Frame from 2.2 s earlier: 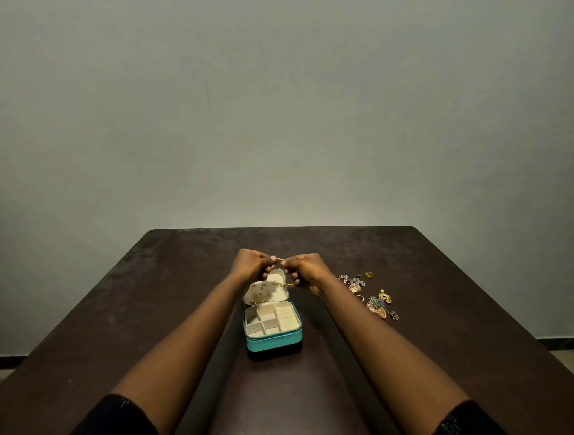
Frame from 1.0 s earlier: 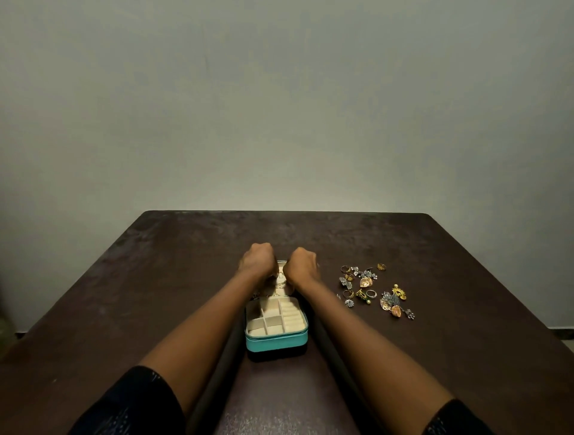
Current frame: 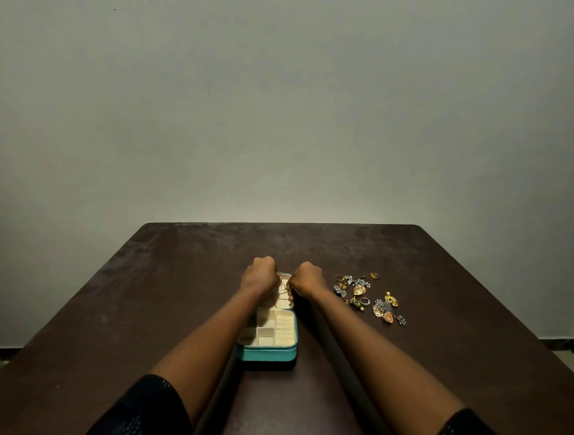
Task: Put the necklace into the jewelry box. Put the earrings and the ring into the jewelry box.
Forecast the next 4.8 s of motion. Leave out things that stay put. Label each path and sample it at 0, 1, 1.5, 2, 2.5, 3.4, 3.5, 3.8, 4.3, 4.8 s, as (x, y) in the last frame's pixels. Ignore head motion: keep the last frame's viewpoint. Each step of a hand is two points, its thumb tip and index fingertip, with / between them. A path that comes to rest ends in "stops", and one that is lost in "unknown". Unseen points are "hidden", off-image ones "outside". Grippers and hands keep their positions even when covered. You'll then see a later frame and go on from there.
teal jewelry box: (270, 321) (265, 320) (263, 317) (272, 323) (289, 314) (298, 303) stops
gold chain necklace: (283, 293) (284, 296) (280, 298) (283, 302) (296, 291) (303, 282) stops
left hand: (277, 272)/(274, 276) (277, 292)/(272, 286) (246, 277)/(243, 281) (259, 290)/(254, 301) (263, 283)/(264, 279) (271, 279)/(269, 271) (270, 278)/(269, 271) (268, 280)/(267, 276) (272, 281)/(268, 281) (271, 280)/(267, 289)
right hand: (295, 284)/(290, 291) (297, 285)/(299, 285) (300, 285)/(299, 283) (291, 294)/(289, 291) (310, 293)/(304, 284) (324, 295)/(313, 288) (324, 295)/(313, 289) (324, 298)/(312, 292) (368, 286)/(355, 279) (366, 295)/(373, 297)

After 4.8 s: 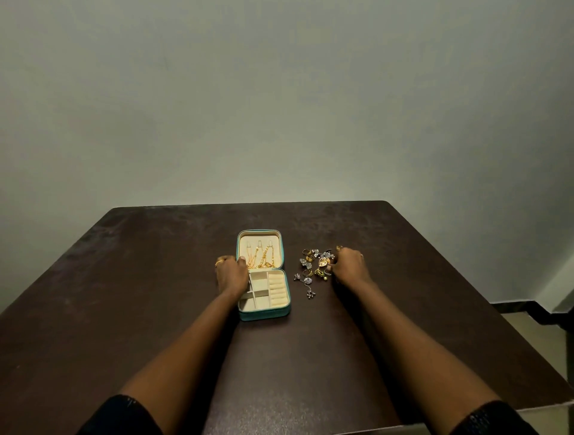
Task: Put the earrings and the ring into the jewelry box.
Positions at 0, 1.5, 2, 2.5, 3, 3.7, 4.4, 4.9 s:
gold ring: hidden hidden hidden hidden hidden (310, 271) (295, 256) (279, 268)
left hand: (239, 255)/(236, 265) (239, 250)/(240, 248) stops
right hand: (331, 265)/(337, 267) (273, 275)/(270, 269) (277, 273)/(272, 271) (307, 253)/(304, 249) (322, 261)/(312, 258) (315, 268)/(312, 268) (302, 252)/(295, 253) (280, 265)/(277, 261)

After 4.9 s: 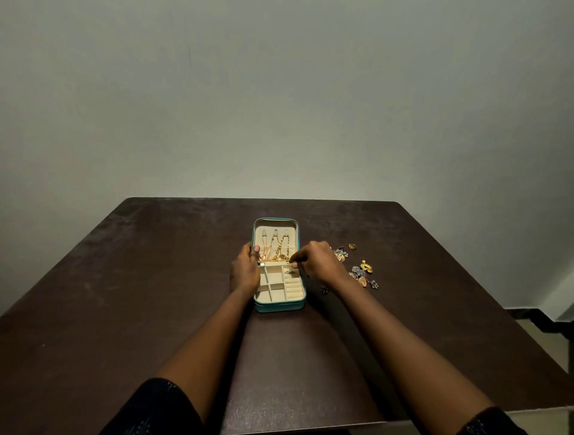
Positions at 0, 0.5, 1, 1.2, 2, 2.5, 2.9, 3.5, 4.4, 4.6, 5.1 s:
gold ring: (293, 264) (289, 274) stops
gold ring: hidden hidden hidden hidden hidden hidden (322, 254) (322, 250) (298, 259) (292, 273) (291, 279)
right hand: (295, 261)/(291, 256) (292, 271)/(286, 267) (288, 277)/(286, 269) (287, 279)/(286, 270) (291, 274)/(289, 269) (300, 268)/(299, 263) (331, 245)/(330, 243) (323, 254)/(318, 250) (300, 258)/(296, 253) (298, 269)/(290, 268) (294, 278)/(285, 272)

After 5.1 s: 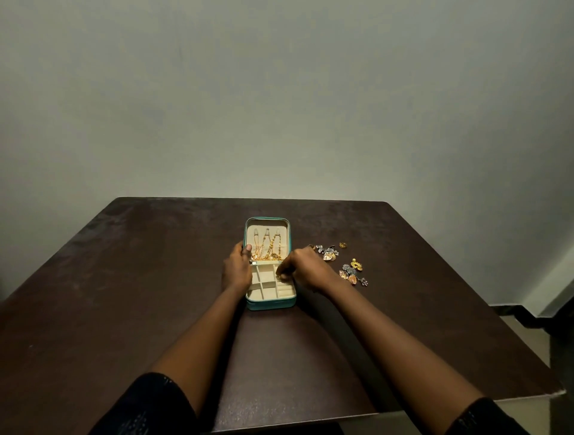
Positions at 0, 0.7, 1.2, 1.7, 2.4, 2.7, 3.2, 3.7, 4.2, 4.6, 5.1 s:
gold ring: (311, 247) (311, 247) (311, 247) (311, 247) (312, 244) (309, 244) (285, 280) (283, 282) stops
right hand: (285, 276)/(277, 270) (285, 280)/(279, 274) (288, 279)/(282, 273) (320, 245)/(316, 243) (316, 245)/(314, 242) (315, 242)/(307, 241) (291, 279)/(281, 275) (294, 278)/(280, 276) (287, 280)/(283, 275) (306, 262)/(305, 256) (348, 254)/(348, 252)

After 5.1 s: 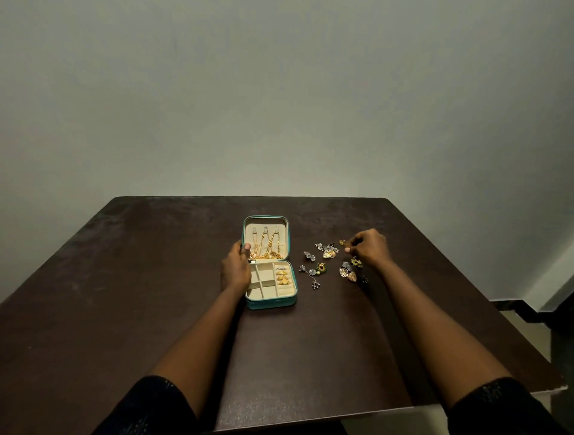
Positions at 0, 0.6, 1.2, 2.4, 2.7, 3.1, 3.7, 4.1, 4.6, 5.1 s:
gold ring: (343, 242) (343, 242) (343, 242) (294, 262) (286, 284) stops
right hand: (348, 251)/(349, 249) (358, 249)/(358, 246) (354, 252)/(353, 248) (297, 261)/(290, 255) (302, 282)/(282, 274) (296, 287)/(285, 281) (294, 281)/(284, 273) (287, 285)/(285, 277) (292, 284)/(284, 280) (337, 265)/(333, 259)

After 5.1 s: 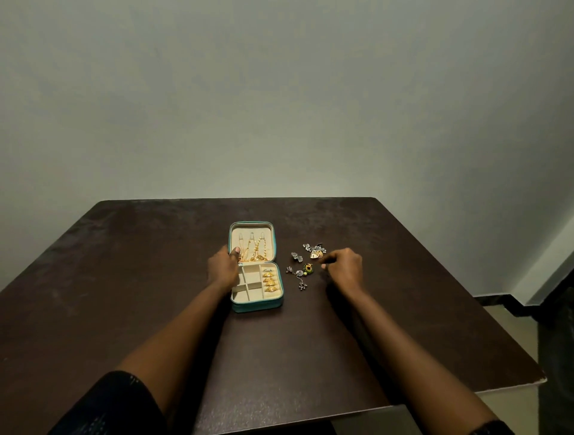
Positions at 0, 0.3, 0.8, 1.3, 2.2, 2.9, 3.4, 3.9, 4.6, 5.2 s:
gold leaf drop earring: (317, 254) (317, 254) (317, 254) (318, 256) (304, 246) (309, 253) (329, 259) (336, 258) (335, 260) (331, 262)
gold leaf drop earring: (330, 272) (330, 272) (330, 273) (332, 279) (323, 261) (332, 260) (343, 260) (346, 266) (342, 263) (337, 264)
left hand: (236, 246)/(232, 251) (238, 233)/(230, 226) (313, 255)/(317, 247) (312, 256)/(310, 252) (299, 238)/(305, 233) (303, 244)/(311, 239) (321, 263)/(328, 260) (323, 269)/(322, 273) (324, 268)/(315, 271) (320, 261)/(316, 267)
right hand: (324, 266)/(319, 260) (334, 250)/(332, 247) (326, 272)/(328, 267) (329, 284)/(328, 276) (327, 259)/(325, 253) (336, 255)/(341, 248) (339, 259)/(340, 250) (335, 249)/(334, 254) (336, 265)/(331, 261) (333, 265)/(329, 261)

